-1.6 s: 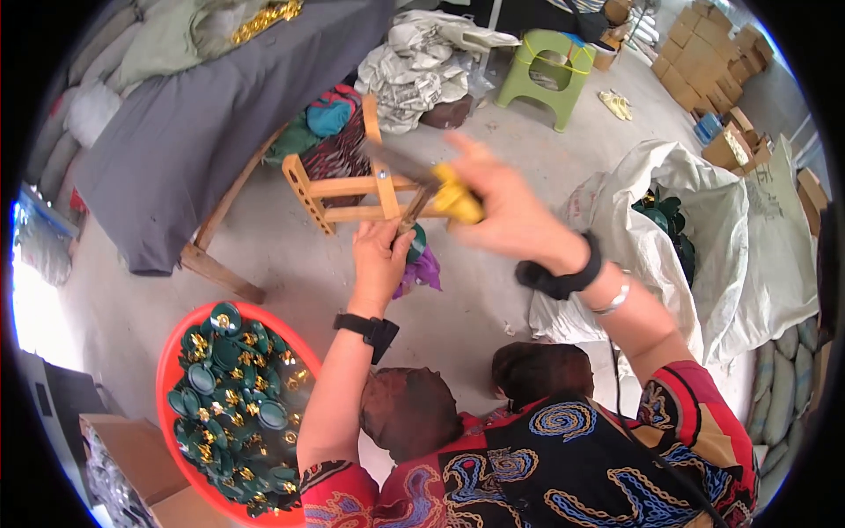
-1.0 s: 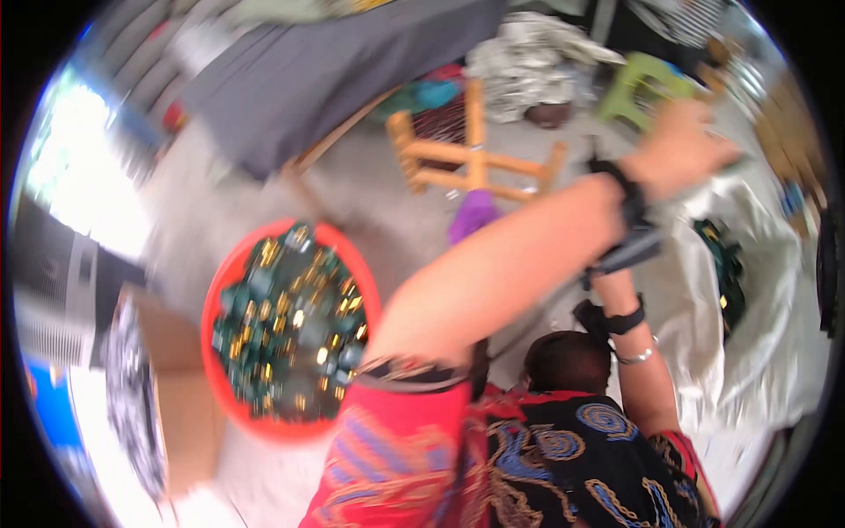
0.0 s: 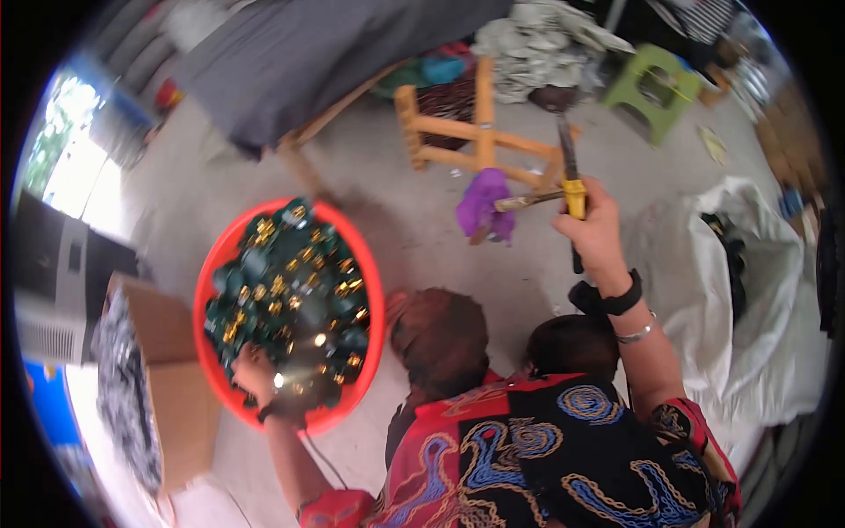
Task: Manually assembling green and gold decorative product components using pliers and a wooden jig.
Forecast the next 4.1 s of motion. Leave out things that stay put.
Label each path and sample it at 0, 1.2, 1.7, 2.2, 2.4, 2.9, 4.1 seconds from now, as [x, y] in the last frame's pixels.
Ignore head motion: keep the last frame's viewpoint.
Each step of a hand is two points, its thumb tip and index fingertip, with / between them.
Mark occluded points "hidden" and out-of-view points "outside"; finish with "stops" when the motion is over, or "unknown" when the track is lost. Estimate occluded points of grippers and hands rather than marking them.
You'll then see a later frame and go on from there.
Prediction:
yellow-handled pliers: [574, 193] [576, 89] [609, 148] [625, 163] [630, 187] [596, 215] [499, 213]
short wooden stick: [531, 199] [521, 148] [557, 146] [589, 166] [590, 197] hidden hidden
green and gold disc component: hidden [507, 186] [516, 193] [498, 165] [605, 161] hidden hidden
left hand: [259, 350]/[248, 342] [509, 180]/[504, 169] [521, 185]/[519, 176] [493, 164]/[487, 155] [610, 154]/[601, 145] [662, 174]/[654, 125] [313, 333]/[285, 330]
right hand: [555, 215]/[559, 184] [578, 120]/[566, 72] [608, 180]/[596, 129] [606, 182]/[610, 155] [609, 204]/[614, 180] [572, 220]/[579, 195] [494, 238]/[500, 208]

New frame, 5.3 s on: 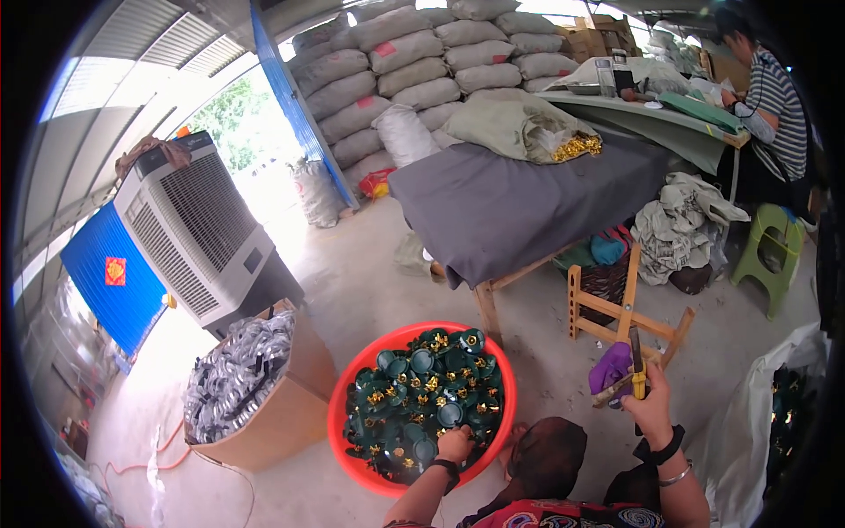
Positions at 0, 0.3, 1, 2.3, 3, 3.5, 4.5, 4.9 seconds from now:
yellow-handled pliers: [639, 378] [651, 373] [682, 333] [671, 306] [689, 353] [679, 356] [681, 346] [645, 325]
short wooden stick: [615, 388] [621, 388] [664, 331] [635, 323] [677, 355] [658, 362] [659, 347] [643, 319]
green and gold disc component: [450, 416] [451, 417] [623, 351] [627, 352] [723, 324] hidden hidden hidden
green and gold disc component: hidden hidden hidden hidden hidden hidden [528, 363] [620, 354]
left hand: [473, 442]/[469, 435] [468, 431]/[463, 433] [617, 354]/[627, 327] [626, 350]/[624, 339] [720, 318]/[721, 303] [492, 340]/[490, 327] [515, 364]/[520, 361] [611, 350]/[617, 349]
right hand: [628, 395]/[633, 374] [638, 389]/[647, 366] [669, 346]/[676, 320] [678, 320]/[678, 302] [672, 358]/[685, 346] [659, 372]/[667, 351] [660, 363]/[667, 336] [639, 340]/[643, 315]

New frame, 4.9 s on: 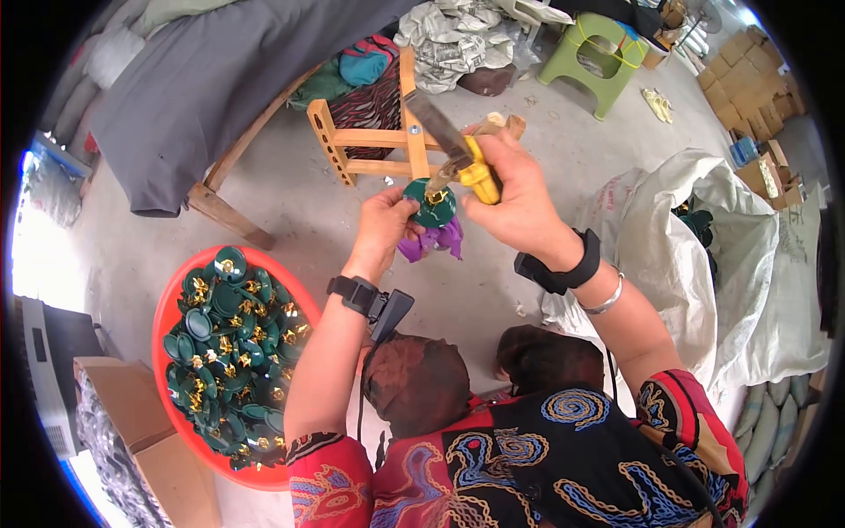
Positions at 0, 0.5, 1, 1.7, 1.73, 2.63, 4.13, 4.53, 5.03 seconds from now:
yellow-handled pliers: [473, 166] [457, 168] [519, 140] hidden hidden [510, 228] [512, 119] [538, 134] [571, 158]
short wooden stick: [465, 157] [443, 165] [439, 165] hidden hidden [479, 238] [453, 160] [450, 156] [554, 171]
green and gold disc component: [430, 202] [443, 207] [445, 201] [737, 236] [733, 241] hidden hidden hidden hidden
green and gold disc component: hidden hidden hidden hidden hidden hidden [444, 202] [439, 200] [487, 162]
left hand: [415, 202]/[423, 196] [444, 198]/[438, 188] [444, 199]/[428, 200] [727, 176]/[707, 141] [718, 170]/[698, 126] [300, 341]/[289, 336] [444, 197]/[436, 181] [437, 198]/[431, 187] [500, 156]/[491, 146]
right hand: [469, 193]/[464, 150] [478, 185]/[463, 151] [520, 180]/[502, 131] [515, 236]/[526, 208] [513, 236]/[528, 202] [495, 255]/[495, 226] [516, 152]/[506, 100] [532, 180]/[530, 147] [552, 186]/[566, 167]

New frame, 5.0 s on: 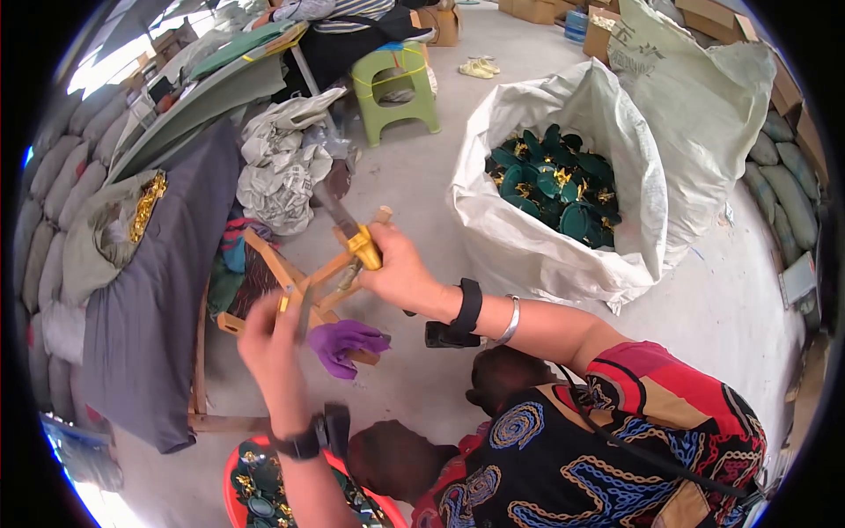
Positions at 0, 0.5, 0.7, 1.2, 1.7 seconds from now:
yellow-handled pliers: [360, 243] [386, 269] [364, 304] [363, 313] [333, 289]
short wooden stick: [357, 264] [368, 290] [352, 330] [351, 338] [318, 301]
green and gold disc component: hidden hidden hidden [318, 467] [320, 336]
left hand: [299, 303]/[297, 296] [230, 359]/[213, 341] [289, 475]/[278, 470] [322, 465]/[312, 462] [315, 344]/[301, 323]
right hand: [363, 275]/[363, 252] [382, 304]/[368, 279] [366, 335]/[353, 313] [368, 341]/[349, 316] [340, 321]/[321, 291]

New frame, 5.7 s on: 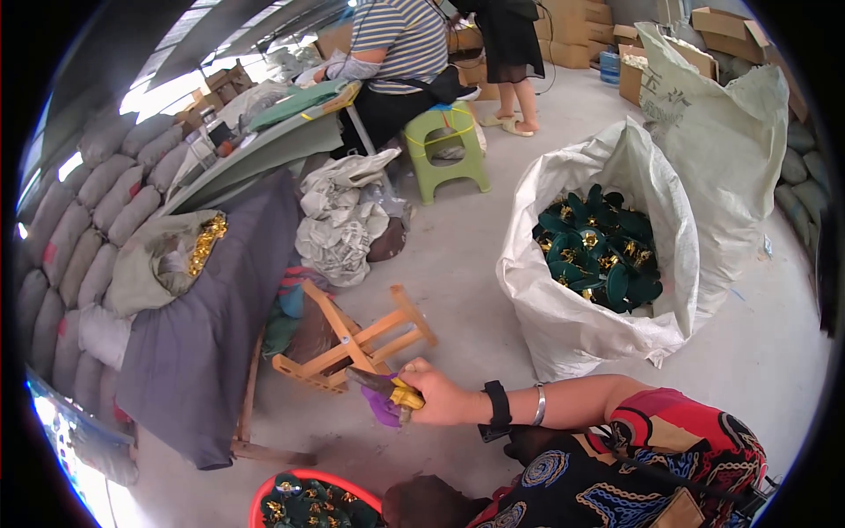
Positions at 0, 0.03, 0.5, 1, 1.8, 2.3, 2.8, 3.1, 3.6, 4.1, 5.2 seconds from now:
yellow-handled pliers: [400, 392] [403, 390] [394, 398] [399, 393] [408, 392] [430, 353] [362, 379] [355, 392] [322, 273] [356, 388] [444, 336]
short wooden stick: [405, 411] [408, 408] [401, 417] [405, 413] [408, 411] [402, 369] [353, 378] [352, 369] [357, 357] hidden [428, 372]
green and gold disc component: hidden hidden hidden hidden hidden [348, 402] [379, 386] [367, 403] [382, 387] hidden hidden
left hand: outside outside outside outside outside [363, 417]/[351, 400] [393, 402]/[383, 386] [379, 398]/[368, 388] [376, 380]/[370, 390] [373, 393]/[365, 388] [321, 431]/[295, 418]
right hand: [407, 412]/[395, 386] [408, 411]/[396, 386] [400, 420]/[391, 396] [404, 416]/[395, 390] [416, 407]/[404, 385] [423, 378]/[411, 349] [377, 389]/[352, 371] [375, 393]/[351, 381] [329, 308]/[303, 272] [367, 404]/[349, 382] [441, 366]/[430, 346]

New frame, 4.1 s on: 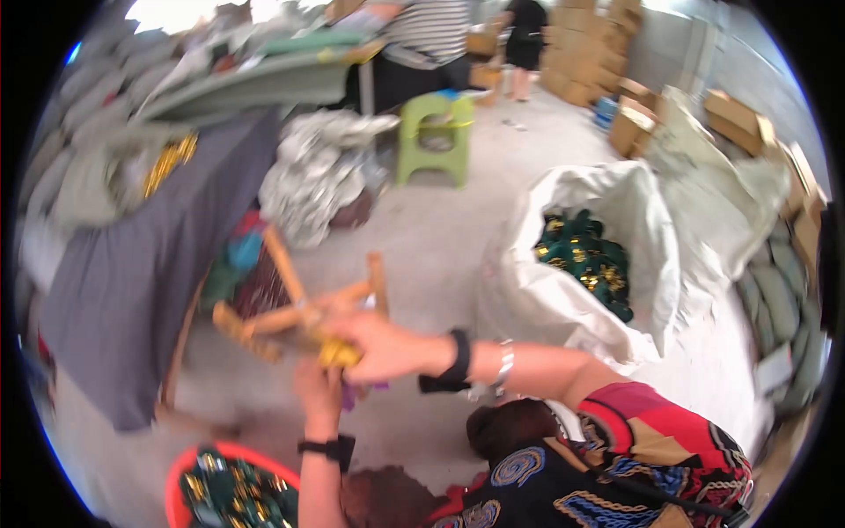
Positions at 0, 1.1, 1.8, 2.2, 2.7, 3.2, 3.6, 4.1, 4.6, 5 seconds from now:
yellow-handled pliers: [334, 351] [445, 311] [427, 330] [413, 337] [413, 345] [412, 321] [357, 326] [338, 356] [375, 270] [338, 357]
short wooden stick: hidden [418, 347] [413, 359] [401, 366] [397, 373] [385, 337] [341, 328] [328, 323] [340, 324] hidden
green and gold disc component: hidden hidden hidden outside outside [321, 377] [352, 357] [343, 364] [354, 351] [413, 314]
left hand: [339, 361]/[330, 353] [286, 398]/[256, 377] outside outside outside [315, 378]/[302, 359] [357, 364]/[338, 338] [354, 359]/[341, 342] stops
right hand: [345, 372]/[326, 343] [435, 343]/[427, 319] [426, 356]/[412, 330] [416, 364]/[400, 339] [413, 378]/[395, 349] [400, 354]/[386, 319] [360, 355]/[340, 319] [349, 369]/[324, 343] [376, 299]/[360, 275] [348, 377]/[329, 353]

